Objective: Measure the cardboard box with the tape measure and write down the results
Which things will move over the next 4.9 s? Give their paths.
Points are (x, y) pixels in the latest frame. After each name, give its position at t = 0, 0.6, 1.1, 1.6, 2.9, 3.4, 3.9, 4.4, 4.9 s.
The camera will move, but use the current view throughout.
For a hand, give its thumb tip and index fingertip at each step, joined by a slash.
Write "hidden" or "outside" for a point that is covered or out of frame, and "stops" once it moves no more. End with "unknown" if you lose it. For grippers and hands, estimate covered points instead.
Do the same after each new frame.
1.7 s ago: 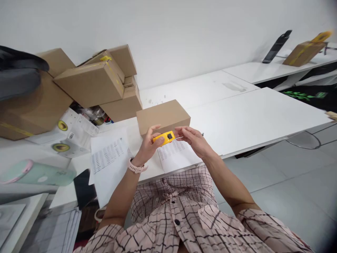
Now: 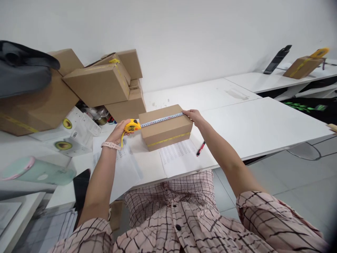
yellow tape measure: (133, 126) (133, 126) (158, 157) (178, 144) (138, 136) (171, 145) (180, 153) stops
small cardboard box with yellow tape: (166, 126) (166, 126) (166, 126) (166, 126) (166, 125) (163, 118) stops
left hand: (132, 119)/(134, 122) (132, 119)/(134, 122) (161, 158)/(163, 147) (179, 137)/(179, 139) (141, 133)/(137, 130) (176, 147)/(170, 138) (186, 155)/(179, 145) (186, 155)/(178, 145) (183, 156)/(176, 147)
right hand: (181, 112)/(186, 114) (181, 112)/(189, 114) (177, 101)/(182, 106) (165, 104)/(166, 108) (183, 107)/(183, 106) (176, 99)/(173, 103) (169, 97)/(173, 103) (168, 98)/(173, 103) (170, 96)/(174, 103)

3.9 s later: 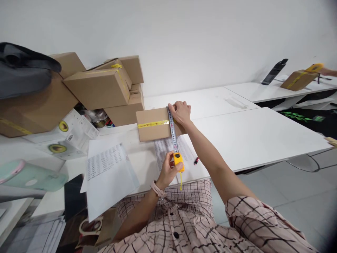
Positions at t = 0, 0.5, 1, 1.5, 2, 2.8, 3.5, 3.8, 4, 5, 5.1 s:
yellow tape measure: (178, 162) (178, 161) (176, 163) (166, 175) (167, 178) (155, 160) (154, 130) stops
red and black pen: (197, 160) (197, 160) (197, 160) (197, 160) (197, 160) (197, 160) (203, 166) (186, 167) (175, 166) (177, 163) (177, 163)
small cardboard box with yellow tape: (160, 124) (159, 124) (159, 125) (162, 133) (165, 131) stops
left hand: (184, 164)/(177, 154) (183, 164)/(175, 153) (180, 166)/(174, 155) (171, 183)/(163, 167) (172, 187)/(164, 169) (161, 170)/(148, 150) (165, 168)/(167, 163) (174, 187)/(175, 176) (174, 185)/(174, 175) stops
right hand: (169, 104)/(173, 110) (168, 105)/(173, 110) (170, 103)/(173, 110) (172, 121)/(177, 120) (184, 128)/(181, 126) (198, 149)/(199, 152) (199, 159)/(196, 153) (173, 160)/(173, 164) (165, 163)/(170, 163) (168, 163)/(173, 167) (168, 162)/(173, 167)

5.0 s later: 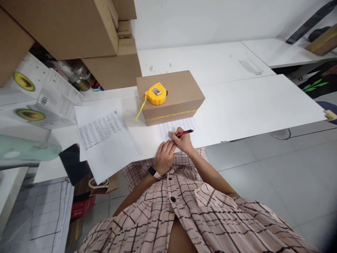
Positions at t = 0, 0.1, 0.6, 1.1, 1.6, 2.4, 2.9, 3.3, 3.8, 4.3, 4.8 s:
yellow tape measure: (157, 93) (157, 93) (157, 93) (157, 93) (157, 93) (157, 93) (157, 93) (157, 93) (157, 93) (173, 104) (158, 102)
red and black pen: (184, 133) (184, 133) (184, 132) (185, 132) (185, 132) (185, 132) (185, 132) (194, 133) (211, 127) (217, 133) (217, 133)
left hand: (177, 152)/(176, 144) (177, 152)/(176, 144) (177, 152)/(176, 144) (177, 152)/(176, 144) (177, 152)/(177, 144) (176, 152)/(177, 144) (176, 152)/(177, 144) (176, 152)/(177, 144) (168, 124)/(165, 116) (178, 99)/(169, 86) (158, 95)/(154, 90)
right hand: (171, 133)/(176, 137) (172, 132)/(177, 137) (172, 132)/(177, 137) (173, 133)/(177, 137) (173, 133)/(178, 137) (173, 132)/(178, 136) (174, 132)/(179, 136) (181, 129)/(184, 133) (215, 124)/(211, 120) (218, 114)/(212, 112) (205, 81)/(205, 88)

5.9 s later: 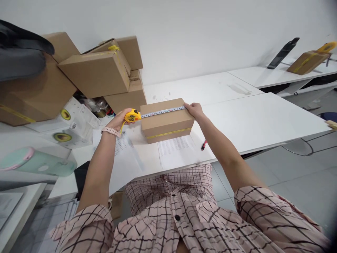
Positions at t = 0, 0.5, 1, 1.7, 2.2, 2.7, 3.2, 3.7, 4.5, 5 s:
yellow tape measure: (132, 117) (172, 163) (179, 145) (171, 147) (140, 131) (167, 138) (173, 148) (174, 148) (167, 170) (173, 185)
small cardboard box with yellow tape: (167, 120) (167, 120) (167, 120) (167, 120) (167, 118) (161, 109) (159, 108) (158, 108) (162, 119) (165, 121)
left hand: (133, 109)/(136, 112) (174, 161)/(177, 150) (181, 138)/(183, 138) (177, 146)/(172, 139) (144, 130)/(141, 124) (174, 140)/(169, 131) (178, 147)/(175, 142) (181, 150)/(176, 141) (174, 176)/(169, 160) (178, 197)/(175, 172)
right hand: (183, 104)/(189, 109) (172, 94)/(174, 99) (164, 100)/(166, 104) (176, 83)/(174, 91) (186, 104)/(185, 104) (175, 86)/(173, 92) (165, 84)/(172, 92) (163, 86)/(172, 91) (172, 105)/(174, 107) (210, 124)/(204, 122)

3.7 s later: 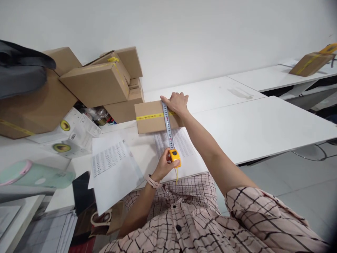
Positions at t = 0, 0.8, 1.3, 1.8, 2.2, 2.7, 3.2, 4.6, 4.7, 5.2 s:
yellow tape measure: (174, 157) (166, 182) (173, 199) (159, 166) (150, 126) stops
red and black pen: (207, 163) (207, 163) (207, 163) (207, 163) (210, 155) (186, 153) (180, 150) (183, 151) stops
small cardboard box with yellow tape: (157, 117) (161, 129) (163, 130) stops
left hand: (180, 160)/(175, 151) (172, 190)/(168, 172) (178, 213)/(175, 185) (168, 177)/(155, 150) (153, 132)/(151, 120) (183, 180)/(179, 164) unknown
right hand: (162, 95)/(170, 99) (170, 115)/(173, 116) (209, 135)/(203, 132) (209, 147)/(208, 147) (210, 144)/(207, 143) (179, 150)/(181, 157) (174, 152)/(178, 156) (176, 152)/(182, 156) stops

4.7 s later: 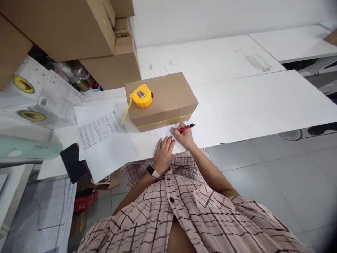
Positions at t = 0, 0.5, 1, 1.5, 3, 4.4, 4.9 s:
yellow tape measure: (142, 96) (142, 96) (142, 96) (142, 96) (156, 115) (108, 99) (110, 99)
red and black pen: (184, 128) (185, 128) (185, 127) (185, 128) (198, 125) stops
left hand: (174, 152)/(174, 140) (176, 153)/(174, 140) (175, 152)/(174, 140) (176, 153)/(174, 140) (163, 121)/(151, 98) (103, 91)/(109, 97) (104, 89)/(109, 94)
right hand: (174, 128)/(180, 133) (174, 128)/(180, 132) (174, 128)/(180, 132) (175, 128)/(180, 132) (213, 117)/(208, 112) (181, 88)/(185, 94) (182, 88)/(188, 96)

